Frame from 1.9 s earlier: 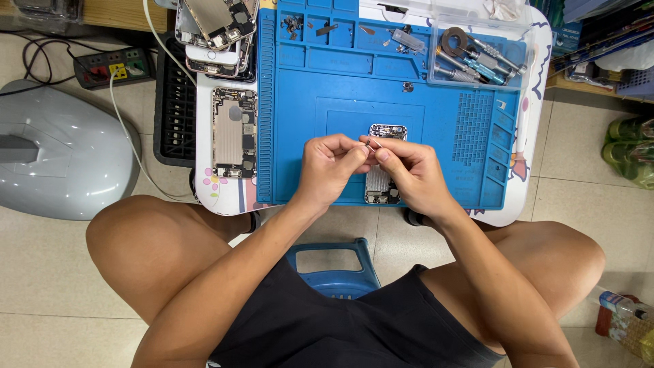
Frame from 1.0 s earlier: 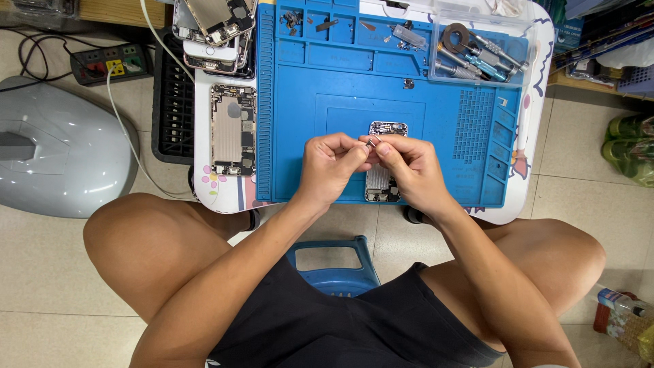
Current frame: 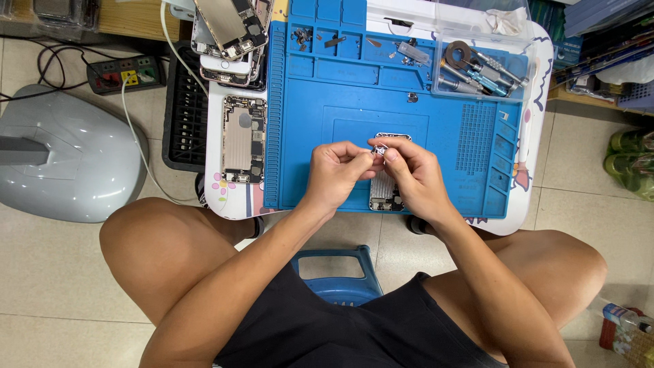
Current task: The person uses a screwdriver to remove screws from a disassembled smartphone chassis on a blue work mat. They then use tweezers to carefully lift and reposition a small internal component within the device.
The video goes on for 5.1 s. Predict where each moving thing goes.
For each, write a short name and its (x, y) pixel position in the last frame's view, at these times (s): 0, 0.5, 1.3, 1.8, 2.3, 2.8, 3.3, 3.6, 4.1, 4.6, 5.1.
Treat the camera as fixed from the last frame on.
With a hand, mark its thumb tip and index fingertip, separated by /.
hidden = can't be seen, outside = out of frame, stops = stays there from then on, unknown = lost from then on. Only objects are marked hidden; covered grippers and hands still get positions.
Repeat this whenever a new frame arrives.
metal tweezers: (392, 154) (400, 160) (391, 169) (445, 140) (457, 138) (468, 153) stops
small phone component: (377, 150) (379, 155) (377, 164) (383, 151) (391, 149) (399, 146) (402, 148) (400, 140) (387, 143) (381, 143) (381, 143)
left hand: (373, 159)/(377, 153) (373, 159)/(378, 153) (375, 164)/(379, 163) (379, 156)/(383, 150) (386, 151)/(387, 146) (387, 152)/(393, 152) (391, 155)/(394, 155) (387, 138)/(389, 140) (362, 145)/(359, 152) (372, 162)/(372, 151) (372, 162)/(372, 150)
right hand: (388, 145)/(372, 139) (384, 153)/(387, 146) (387, 162)/(386, 160) (438, 141)/(443, 145) (448, 137)/(448, 135) (409, 146)/(405, 146) (402, 155)/(396, 156) (406, 145)/(403, 143) (391, 141)/(393, 145) (390, 142)/(391, 144) (388, 142)/(389, 140)

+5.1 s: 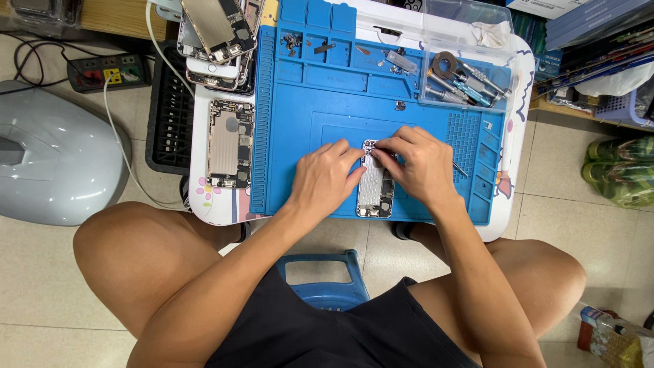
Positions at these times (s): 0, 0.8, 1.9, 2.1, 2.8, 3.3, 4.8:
left hand: (361, 168)/(361, 156) (362, 168)/(362, 155) (362, 168)/(363, 155) (369, 170)/(369, 156) (382, 157)/(375, 162) (359, 156)/(366, 161) (357, 116)/(358, 110)
right hand: (377, 148)/(378, 147) (375, 150)/(377, 152) (379, 151)/(379, 150) (385, 153)/(386, 148) (420, 190)/(421, 196) (428, 177)/(433, 189) (469, 87)/(473, 85)

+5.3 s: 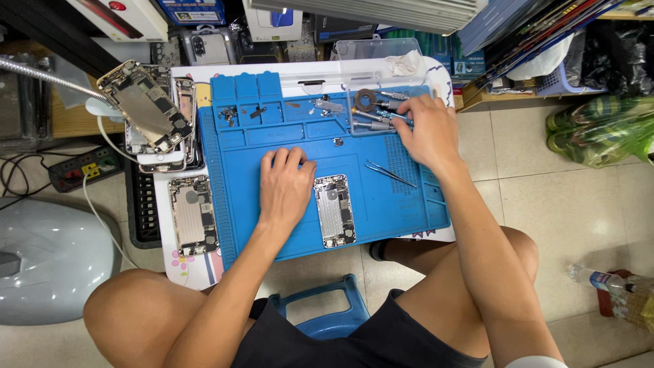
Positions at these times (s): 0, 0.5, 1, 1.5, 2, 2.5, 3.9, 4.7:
blue precision screwdriver: (395, 117) (399, 118) (381, 155) (364, 168) (349, 182) (344, 179) (374, 165) (372, 168)
tiny screw: hidden hidden hidden hidden (311, 181) (309, 178) (323, 175) (325, 178)
left hand: (312, 169)/(311, 169) (314, 165)/(309, 164) (310, 150)/(314, 151) (295, 160)/(302, 150) (279, 165)/(309, 148) (286, 162)/(315, 146) (331, 185)/(325, 170) (326, 180)/(326, 173)
right hand: (395, 122)/(402, 116) (398, 116)/(404, 115) (368, 146)/(376, 153) (350, 168)/(357, 172) (325, 180)/(329, 177) (323, 177)/(326, 174) (354, 161)/(355, 163) (353, 163)/(352, 165)

